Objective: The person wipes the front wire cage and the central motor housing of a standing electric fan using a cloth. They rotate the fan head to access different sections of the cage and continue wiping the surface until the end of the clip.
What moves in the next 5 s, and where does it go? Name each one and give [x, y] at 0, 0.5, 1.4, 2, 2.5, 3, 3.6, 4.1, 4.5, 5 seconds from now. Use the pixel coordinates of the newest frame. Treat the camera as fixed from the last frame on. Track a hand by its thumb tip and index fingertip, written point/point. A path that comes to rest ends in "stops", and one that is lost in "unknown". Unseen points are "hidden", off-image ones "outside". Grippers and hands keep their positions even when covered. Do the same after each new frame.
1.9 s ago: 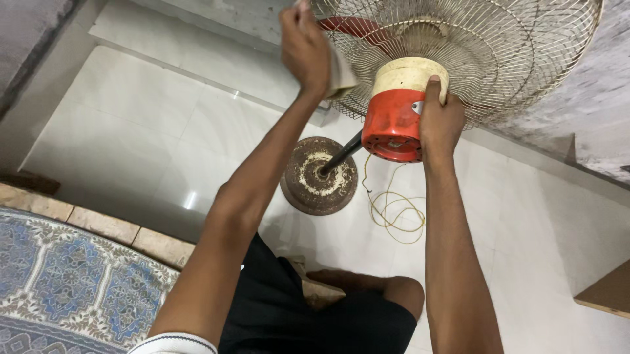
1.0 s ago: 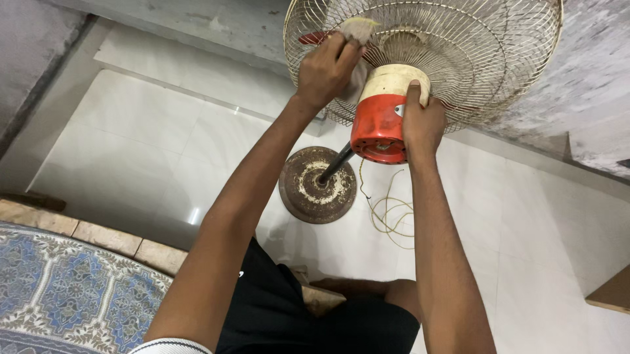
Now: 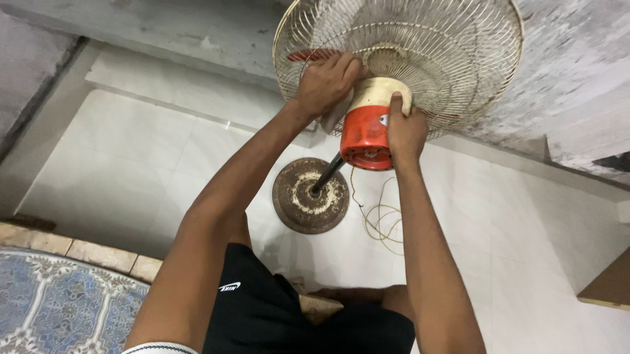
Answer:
grey cloth with yellow trim: [340, 98] [365, 70] [442, 54] [485, 16] [442, 33] [444, 67] [446, 105] [464, 132] [453, 79] [409, 121]
standing fan with wire cage and red motor housing: [376, 113] [374, 111] [373, 111] [374, 109] [371, 110] [369, 109] [383, 109] [392, 109] [394, 110] [400, 114]
left hand: [354, 73]/[351, 67] [392, 29]/[379, 24] [444, 59]/[459, 31] [489, 4]/outside [448, 0]/outside [482, 9]/[502, 1] [440, 94]/[441, 85] [449, 90]/[425, 104] [440, 89]/[423, 105] [440, 85]/[416, 114]
right hand: [397, 94]/[397, 110] [393, 92]/[398, 109] [392, 103]/[397, 106] [386, 97]/[389, 105] [388, 91]/[394, 103] [383, 95]/[389, 107] [413, 102]/[447, 99] [441, 127]/[459, 124] [431, 80]/[477, 71] [396, 123]/[407, 115]

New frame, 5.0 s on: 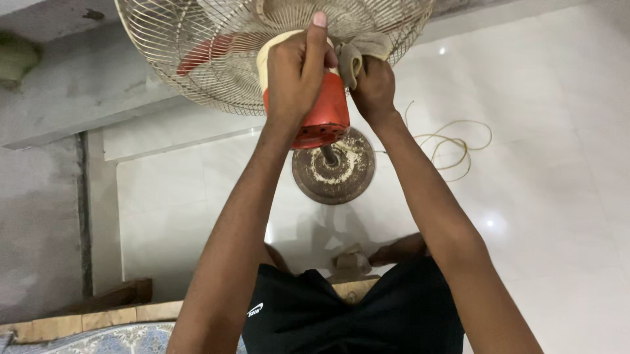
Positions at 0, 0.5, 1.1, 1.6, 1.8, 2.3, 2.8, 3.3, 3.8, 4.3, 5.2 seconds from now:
grey cloth with yellow trim: [360, 54] [354, 62] [346, 30] [365, 76] [376, 84] [382, 17] [353, 15] [331, 20] [339, 40] [358, 47] [312, 50]
standing fan with wire cage and red motor housing: [303, 83] [299, 81] [301, 84] [303, 82] [304, 83] [300, 82] [296, 84] [284, 99] [281, 99] [291, 83] [284, 83]
left hand: [318, 21]/[330, 65] [320, 26]/[322, 70] [322, 31]/[317, 73] [325, 28]/[325, 70] [326, 30]/[324, 72] [323, 26]/[324, 67] [319, 39]/[323, 60] [318, 35]/[302, 33] [328, 36]/[303, 20] [336, 30]/[327, 36] [287, 80]/[273, 23]
right hand: [350, 65]/[352, 51] [344, 70]/[356, 44] [334, 20]/outside [361, 79]/[374, 59] [369, 91]/[386, 70] [387, 27]/outside [355, 17]/outside [309, 79]/[313, 52] [320, 102]/[312, 69] [333, 99]/[333, 80] [317, 119]/[301, 82]

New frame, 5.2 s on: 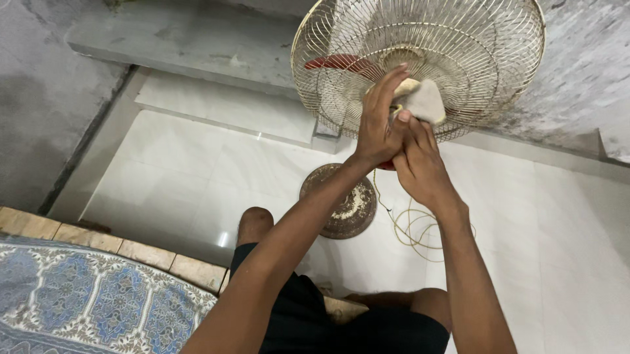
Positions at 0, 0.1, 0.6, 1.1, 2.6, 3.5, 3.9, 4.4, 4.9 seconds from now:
grey cloth with yellow trim: [421, 101] [419, 95] [411, 75] [430, 92] [418, 128] [422, 149] [395, 165] stops
left hand: [405, 112]/[405, 71] [402, 111]/[401, 71] [401, 106]/[394, 65] [399, 95]/[391, 66] [392, 86]/[405, 82] [391, 85]/[404, 87] [393, 85]/[404, 87] [403, 86]/[405, 86] [405, 90]/[408, 90]
right hand: [397, 150]/[398, 119] [398, 147]/[395, 119] [405, 99]/[400, 82] [435, 108]/[431, 91] [394, 157]/[414, 122] [397, 154]/[427, 137] [380, 160]/[391, 148] [373, 154]/[379, 144] [376, 160]/[377, 151]

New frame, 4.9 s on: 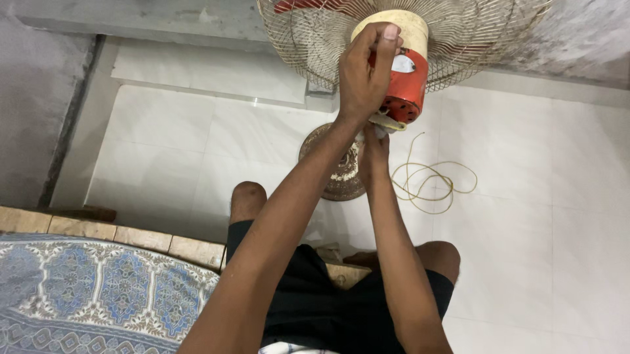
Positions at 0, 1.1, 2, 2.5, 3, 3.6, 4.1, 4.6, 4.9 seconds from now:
grey cloth with yellow trim: [384, 124] [355, 161] [431, 76] [408, 52] [381, 25] [388, 31] [402, 56] [405, 75] [430, 84]
left hand: [389, 32]/[395, 32] [390, 26]/[394, 30] [385, 29]/[393, 31] [379, 31]/[386, 18] [379, 38]/[373, 7] [368, 36]/[373, 14] [370, 38]/[375, 16] [372, 33]/[382, 25] [370, 33]/[384, 40]
right hand: [368, 120]/[369, 108] [359, 172]/[359, 157] [407, 101]/[417, 76] [400, 88]/[404, 51] [381, 45]/[383, 18] [382, 61]/[390, 30] [396, 93]/[392, 65] [382, 115]/[396, 76] [424, 109]/[427, 76]

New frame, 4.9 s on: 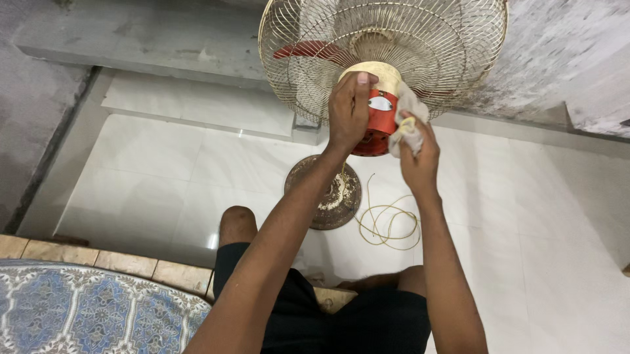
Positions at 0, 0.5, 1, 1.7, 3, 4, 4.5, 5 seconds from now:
grey cloth with yellow trim: [408, 120] [403, 73] [391, 61] [394, 57] [371, 126] [390, 125] [382, 125] [383, 126]
standing fan with wire cage and red motor housing: [370, 98] [372, 98] [372, 98] [376, 101] [383, 110] [397, 128] [380, 116] [381, 114]
left hand: [361, 76]/[372, 82] [363, 78]/[374, 83] [362, 80]/[372, 88] [373, 80]/[360, 60] [376, 140]/[376, 123] [399, 159]/[388, 128] [382, 149]/[380, 130] [388, 149]/[378, 120]
right hand: [404, 140]/[406, 113] [393, 89]/[405, 59] [403, 81]/[389, 63] [397, 68]/[397, 47] [430, 104]/[408, 89] [426, 120]/[418, 120] [406, 117]/[401, 108] [410, 112]/[404, 107]

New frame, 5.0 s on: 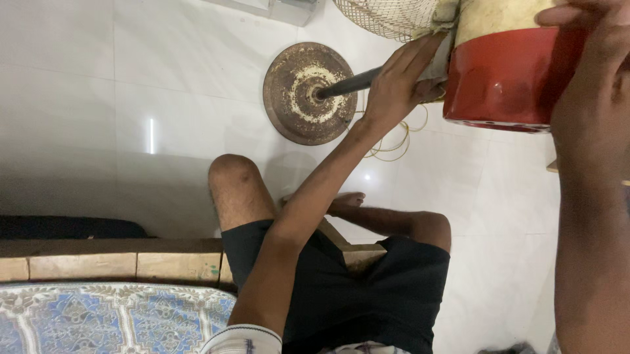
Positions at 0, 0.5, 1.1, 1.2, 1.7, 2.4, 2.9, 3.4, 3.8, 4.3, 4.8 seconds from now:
grey cloth with yellow trim: [439, 44] [445, 43] [375, 34] [341, 13] outside outside outside outside outside outside outside
standing fan with wire cage and red motor housing: [514, 49] [515, 51] [531, 44] [513, 39] outside outside outside outside outside outside [546, 4]
left hand: [434, 82]/[438, 35] [418, 40]/[442, 20] [361, 54]/[365, 20] [347, 50]/[348, 7] outside outside outside outside outside outside outside
right hand: [625, 68]/[561, 36] [608, 58]/[557, 45] [569, 20]/outside [523, 17]/outside outside outside outside [412, 6]/outside [455, 1]/[506, 40] outside [567, 3]/outside

